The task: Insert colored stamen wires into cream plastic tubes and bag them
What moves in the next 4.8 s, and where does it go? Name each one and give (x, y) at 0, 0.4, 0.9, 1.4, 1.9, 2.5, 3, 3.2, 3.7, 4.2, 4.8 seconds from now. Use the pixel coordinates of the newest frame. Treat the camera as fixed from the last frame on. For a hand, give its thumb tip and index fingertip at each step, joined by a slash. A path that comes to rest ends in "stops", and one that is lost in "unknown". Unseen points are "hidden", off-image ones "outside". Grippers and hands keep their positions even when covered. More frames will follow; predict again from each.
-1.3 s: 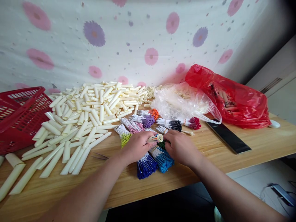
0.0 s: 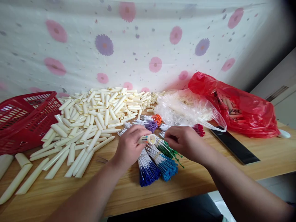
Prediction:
cream slotted plastic tube: (149, 139) (138, 131) (139, 134) (135, 137) (137, 138) (137, 138) (141, 138) (144, 135) (146, 132) (146, 131) (153, 135)
green-tipped stamen wire: (161, 138) (148, 129) (149, 130) (153, 133) (161, 139) (153, 134) (148, 135) (149, 134) hidden hidden hidden
left hand: (145, 138)/(150, 135) (144, 135)/(144, 137) (145, 134)/(146, 133) (145, 133)/(145, 132) (147, 134)/(147, 135) (146, 134)/(147, 134) (148, 137)/(146, 134) (149, 140)/(146, 134) (145, 134)/(143, 131) (145, 133)/(142, 131) (155, 138)/(152, 141)
right hand: (169, 137)/(168, 143) (151, 130)/(148, 126) (152, 127)/(150, 128) unknown

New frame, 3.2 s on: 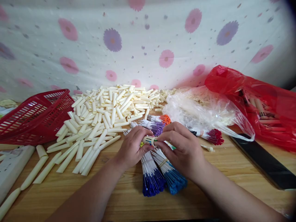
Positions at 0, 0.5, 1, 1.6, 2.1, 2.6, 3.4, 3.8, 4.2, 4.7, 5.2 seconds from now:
cream slotted plastic tube: (149, 141) (152, 137) (152, 136) (159, 140) (188, 154) (184, 149) (171, 137) (155, 128) (154, 130) (158, 138) (162, 136)
brown-tipped stamen wire: hidden hidden hidden hidden hidden hidden (206, 153) (169, 130) (179, 129) (182, 140) (171, 135)
left hand: (154, 147)/(152, 138) (151, 139)/(149, 134) (150, 138)/(148, 134) (162, 144)/(159, 147) (185, 157)/(183, 156) (184, 154)/(183, 150) (181, 143)/(177, 144) (168, 134)/(166, 139) (167, 131)/(165, 132) (169, 135)/(168, 139) (168, 133)/(166, 135)
right hand: (159, 141)/(158, 144) (159, 135)/(159, 139) (160, 133)/(159, 138) (191, 151)/(192, 153) (190, 148)/(191, 151) (192, 149)/(191, 150) (217, 155)/(217, 159) (175, 132)/(172, 125) (196, 127)/(193, 127) (196, 157)/(191, 156) (180, 140)/(175, 137)

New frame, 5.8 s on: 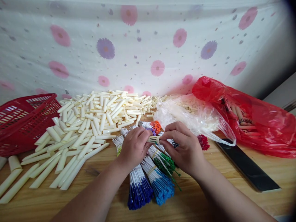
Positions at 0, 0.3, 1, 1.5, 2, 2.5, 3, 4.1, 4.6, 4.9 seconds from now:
cream slotted plastic tube: (154, 140) (154, 137) (154, 136) (155, 134) (153, 136) (163, 146) (172, 155) (141, 130) (144, 138) (144, 138)
black-tipped stamen wire: hidden hidden hidden hidden hidden hidden hidden (149, 144) (158, 149) (159, 147)
left hand: (155, 141)/(151, 139) (154, 138)/(148, 137) (150, 137)/(147, 137) (152, 137)/(149, 130) (154, 139)/(151, 141) (164, 147)/(168, 147) (163, 152)/(169, 154) (154, 135)/(152, 141) (159, 150)/(159, 154) (158, 146)/(159, 150)
right hand: (163, 140)/(162, 142) (162, 137)/(160, 140) (163, 136)/(160, 140) (163, 136)/(158, 137) (185, 138)/(183, 140) (180, 144)/(178, 144) (180, 142)/(179, 145) (161, 133)/(155, 129) (163, 146)/(160, 145) (166, 145)/(164, 146)

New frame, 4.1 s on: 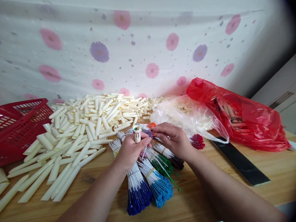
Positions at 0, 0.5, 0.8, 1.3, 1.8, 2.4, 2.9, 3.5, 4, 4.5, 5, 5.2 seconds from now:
cream slotted plastic tube: (137, 134) (141, 142) (141, 141) (146, 146) (148, 148) (147, 146) (150, 142) (153, 142) (143, 133) (151, 145) (117, 147) (106, 158)
black-tipped stamen wire: (146, 147) (155, 151) (156, 150) (166, 154) (164, 153) (159, 148) (157, 143) hidden hidden hidden hidden hidden
left hand: (151, 138)/(149, 143) (156, 153)/(156, 156) (156, 149)/(156, 152) (153, 144)/(153, 147) (154, 145)/(153, 149) (151, 142)/(151, 146) (155, 146)/(151, 139) (153, 146)/(152, 142) (144, 140)/(148, 141) (158, 148)/(150, 154) (130, 150)/(125, 156) (112, 164)/(109, 164)
right hand: (158, 135)/(152, 132) (160, 149)/(156, 148) (162, 148)/(161, 148) (189, 168)/(182, 167) (175, 161)/(166, 164) (168, 155)/(163, 153) (162, 144)/(156, 142) (161, 142)/(161, 145) (172, 154)/(167, 159) (186, 154)/(181, 152) (192, 154)/(189, 153) (194, 158)/(191, 155)

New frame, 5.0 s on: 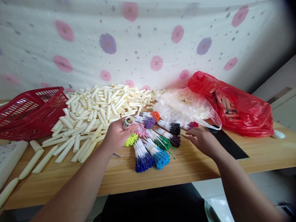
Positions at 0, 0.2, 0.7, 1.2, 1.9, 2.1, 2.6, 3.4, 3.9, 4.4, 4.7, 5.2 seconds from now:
cream slotted plastic tube: (128, 122) (119, 132) (110, 141) (142, 120) (147, 130) (147, 130) (149, 128) (150, 129) (148, 129) stops
dark metal tweezers: (116, 155) (116, 155) (117, 145) (161, 118) (175, 129) (175, 128) (176, 129) (179, 133) (209, 118) (187, 151) stops
left hand: (138, 125)/(134, 130) (124, 136)/(120, 137) (118, 145)/(118, 144) (154, 123)/(154, 121) (151, 126)/(152, 127) (150, 127)/(152, 127) (152, 129)/(153, 126) (154, 129)/(155, 128) (153, 129)/(151, 131) stops
right hand: (188, 135)/(185, 135) (189, 137)/(186, 135) (174, 142)/(170, 141) (158, 123)/(158, 125) (162, 129)/(160, 125) (162, 128)/(161, 126) (163, 125)/(162, 124) (165, 127)/(164, 126) (192, 118)/(190, 114) (192, 138)/(189, 139) (192, 127)/(192, 128) (200, 122)/(199, 125)

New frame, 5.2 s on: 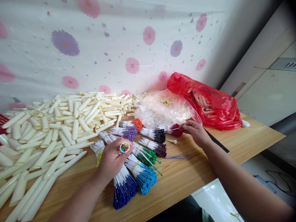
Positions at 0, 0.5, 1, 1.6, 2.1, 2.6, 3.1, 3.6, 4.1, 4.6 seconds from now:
cream slotted plastic tube: (124, 148) (125, 147) (117, 144) (122, 147) (125, 149) (127, 144) (128, 143) (126, 140) (114, 142) (123, 151)
red-tipped stamen wire: (176, 128) (141, 147) (130, 141) (146, 149) (133, 152) (130, 142) hidden hidden hidden hidden
small cream plastic plunger rod: (172, 141) (172, 141) (172, 141) (172, 141) (172, 141) (172, 141) (172, 141) (172, 141) (172, 141) (175, 136)
left hand: (131, 146)/(131, 150) (135, 149)/(135, 149) (132, 146)/(131, 154) (128, 145)/(129, 142) (130, 146)/(131, 143) (126, 149)/(129, 136) (130, 147)/(128, 140) (126, 142)/(125, 139) (126, 142)/(123, 150) (133, 152)/(131, 157)
right hand: (182, 126)/(183, 128) (148, 142)/(150, 145) (134, 142)/(128, 140) (161, 157)/(158, 151) (144, 156)/(140, 164) (139, 144)/(133, 146) (137, 141)/(134, 143) (140, 137)/(134, 137) (179, 144)/(176, 142) (171, 142)/(170, 143)

